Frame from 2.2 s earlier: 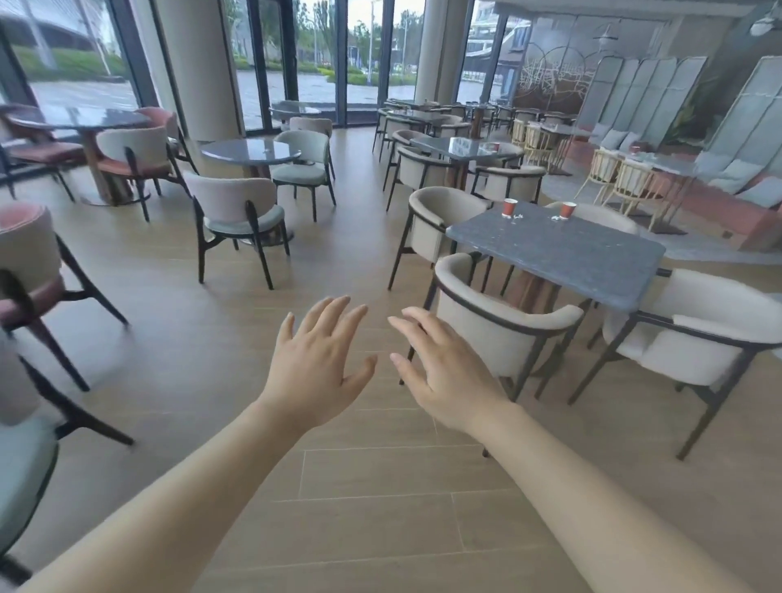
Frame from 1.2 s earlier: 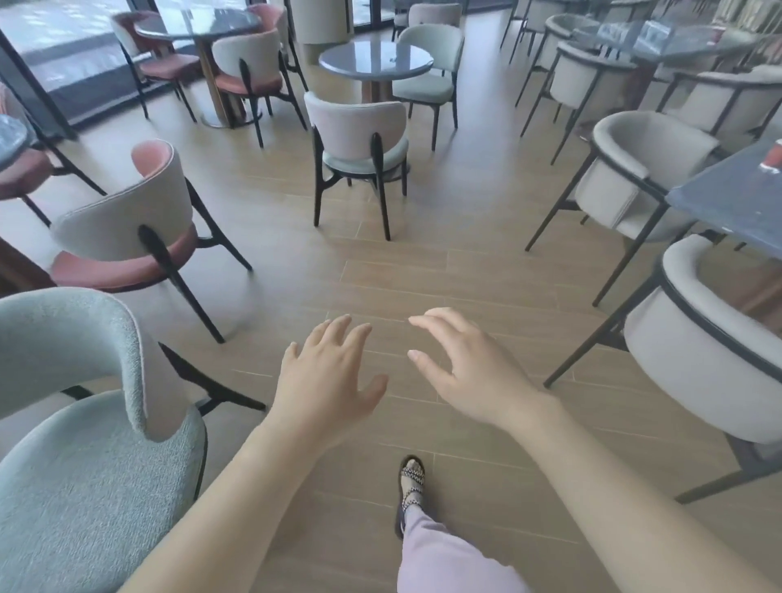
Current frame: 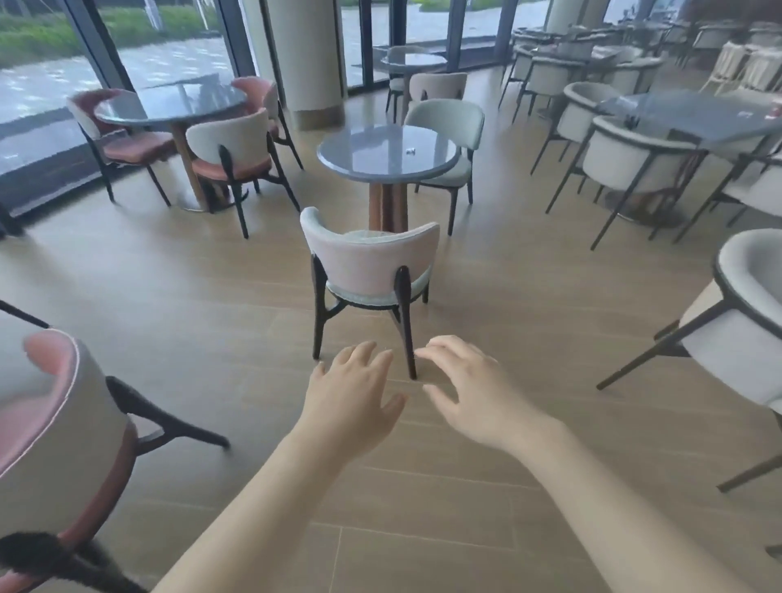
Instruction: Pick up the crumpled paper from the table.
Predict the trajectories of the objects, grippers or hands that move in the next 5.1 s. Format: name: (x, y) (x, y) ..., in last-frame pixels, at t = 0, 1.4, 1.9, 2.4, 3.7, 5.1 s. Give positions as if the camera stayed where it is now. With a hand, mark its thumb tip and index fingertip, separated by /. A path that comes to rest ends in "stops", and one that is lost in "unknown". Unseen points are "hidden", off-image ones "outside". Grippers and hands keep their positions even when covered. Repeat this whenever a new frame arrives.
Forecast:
crumpled white paper wad: (409, 152) (409, 152) (409, 152) (409, 152) (411, 152) (465, 117)
left hand: (407, 387)/(395, 345) (508, 143)/(505, 136) (494, 127)/(492, 122) (477, 123)/(472, 121) (414, 145)/(406, 147) (462, 110)/(461, 112)
right hand: (424, 382)/(415, 349) (524, 139)/(519, 137) (501, 121)/(496, 121) (480, 117)/(474, 118) (417, 144)/(411, 144) (465, 111)/(463, 110)

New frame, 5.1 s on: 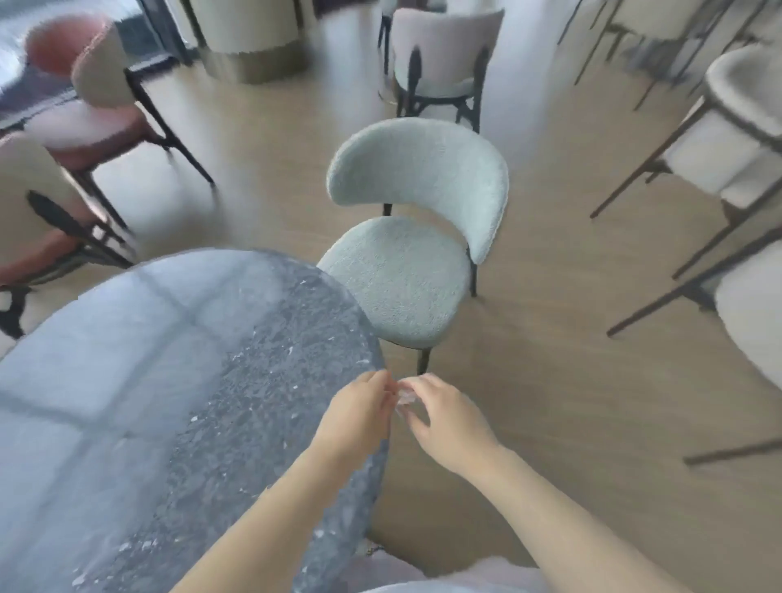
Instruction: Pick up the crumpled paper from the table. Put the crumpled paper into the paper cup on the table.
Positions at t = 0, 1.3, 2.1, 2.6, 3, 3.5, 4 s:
crumpled white paper wad: (404, 396) outside hidden hidden hidden hidden hidden
left hand: (389, 388)/(391, 384) outside unknown
right hand: (399, 403)/(394, 383) outside unknown

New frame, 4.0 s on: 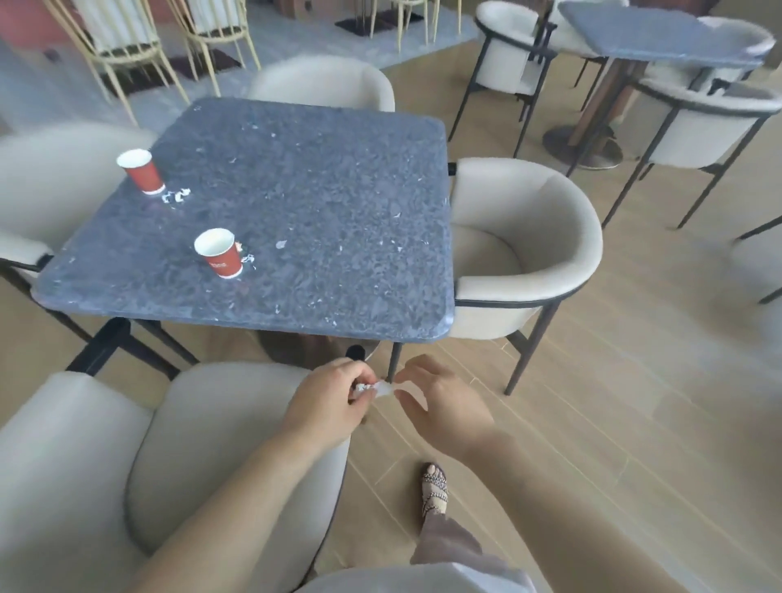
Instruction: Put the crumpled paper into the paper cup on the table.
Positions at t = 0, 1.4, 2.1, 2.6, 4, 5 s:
crumpled white paper wad: (375, 389) (232, 234) hidden hidden hidden hidden
red paper cup: (220, 253) (220, 253) (220, 253) (219, 247) (227, 246) (203, 243)
left hand: (375, 388)/(375, 387) (225, 237)/(226, 234) (236, 238)/(210, 229) (229, 237)/(203, 228) (246, 251)/(210, 235) (218, 257)/(184, 227)
right hand: (400, 388)/(394, 376) (265, 234)/(260, 234) (247, 243)/(239, 233) (248, 261)/(220, 239) (235, 230)/(224, 222) (251, 268)/(246, 265)

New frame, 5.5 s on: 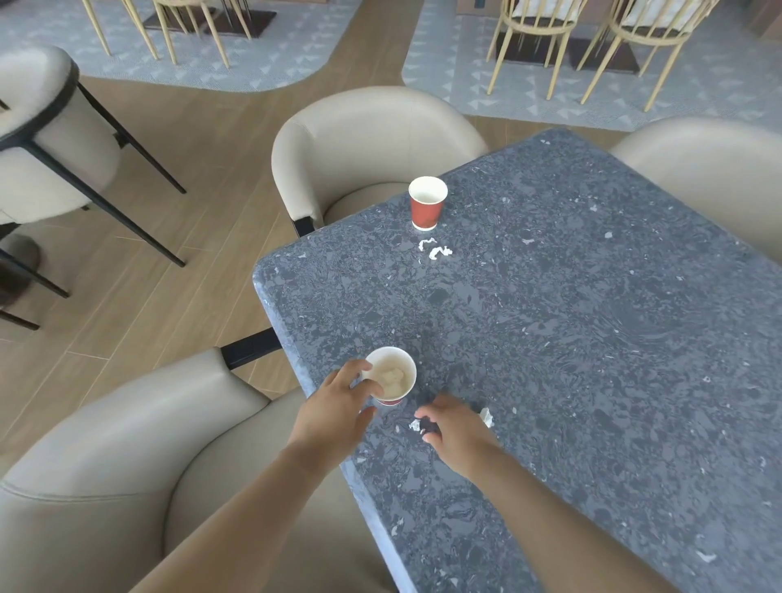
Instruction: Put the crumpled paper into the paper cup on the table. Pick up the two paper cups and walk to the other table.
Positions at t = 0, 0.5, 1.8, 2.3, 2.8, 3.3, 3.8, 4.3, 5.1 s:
red paper cup: (390, 375) (391, 376) (408, 390) (398, 432) (417, 584) outside outside outside outside
small crumpled paper scraps: (417, 425) (430, 419) (463, 374) hidden hidden hidden hidden hidden hidden
left hand: (374, 404)/(380, 387) (377, 398)/(384, 392) (395, 405)/(403, 399) (381, 453)/(389, 442) outside outside unknown
right hand: (425, 427)/(416, 409) (437, 413)/(436, 419) (450, 381)/(450, 365) (444, 444)/(424, 424) outside outside unknown

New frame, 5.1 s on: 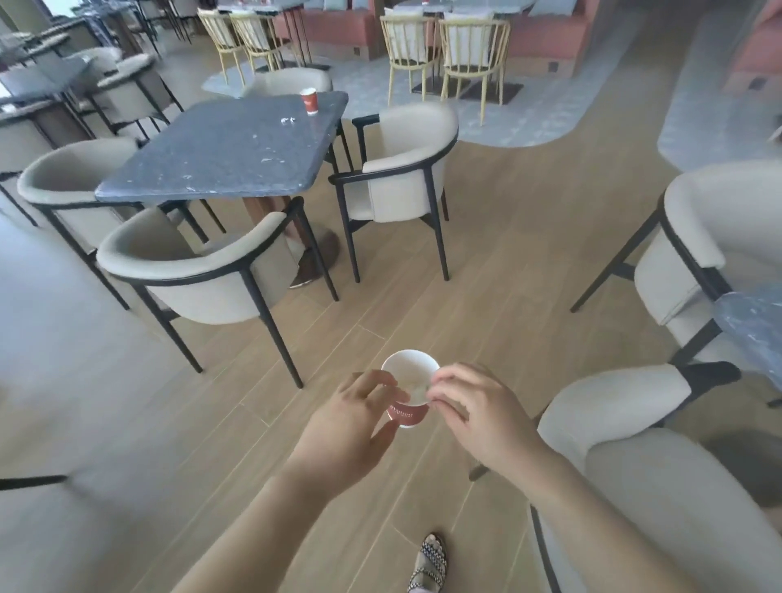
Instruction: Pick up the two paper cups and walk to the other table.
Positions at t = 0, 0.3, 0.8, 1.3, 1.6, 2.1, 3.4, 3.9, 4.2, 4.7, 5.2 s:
red paper cup: (409, 386) (436, 305) (495, 199) (594, 202) (696, 201) outside outside stops
left hand: (397, 418)/(405, 397) (422, 318)/(433, 304) (482, 191)/(487, 194) (571, 198)/(586, 193) (675, 189)/(691, 190) outside outside outside outside outside outside
right hand: (434, 400)/(432, 403) (453, 311)/(451, 311) (506, 203)/(501, 198) (600, 205)/(599, 196) (699, 203)/(700, 195) outside outside outside outside outside outside

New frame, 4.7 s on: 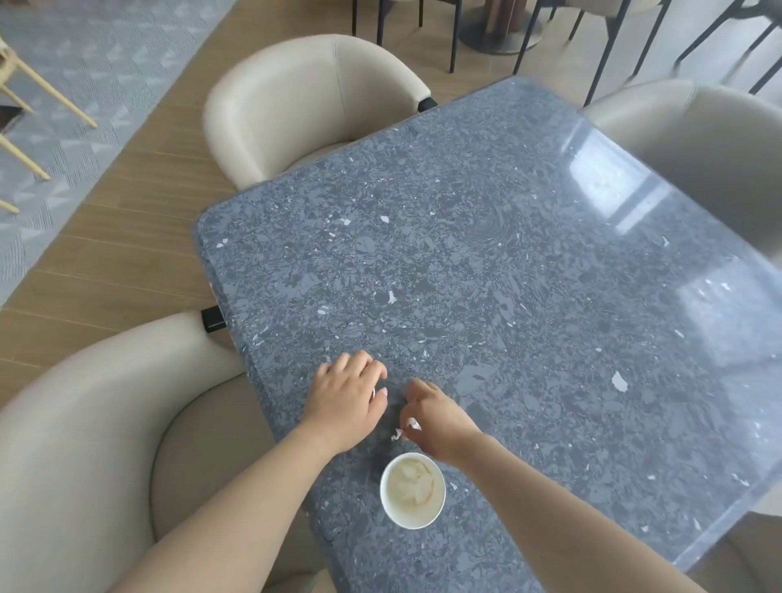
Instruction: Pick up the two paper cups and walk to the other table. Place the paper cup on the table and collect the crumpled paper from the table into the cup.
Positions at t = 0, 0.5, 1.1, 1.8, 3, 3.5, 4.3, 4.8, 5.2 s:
red paper cup: (413, 490) (413, 490) (413, 490) (413, 490) (413, 490) (409, 489) (449, 484) outside hidden
red paper cup: (351, 408) (351, 408) (351, 408) hidden (351, 414) (355, 421) (381, 461) outside hidden
curled white paper scraps: (409, 427) (445, 418) hidden hidden hidden hidden hidden hidden hidden
left hand: (384, 390)/(380, 380) (389, 415)/(384, 379) (374, 444)/(371, 402) (389, 408)/(388, 390) (361, 440)/(359, 404) (339, 450)/(361, 438) (381, 479)/(394, 461) outside unknown
right hand: (402, 425)/(401, 427) (427, 422)/(428, 419) (426, 464)/(412, 444) (434, 436)/(427, 429) (428, 478)/(412, 476) (433, 525)/(404, 505) (455, 517)/(448, 517) outside unknown

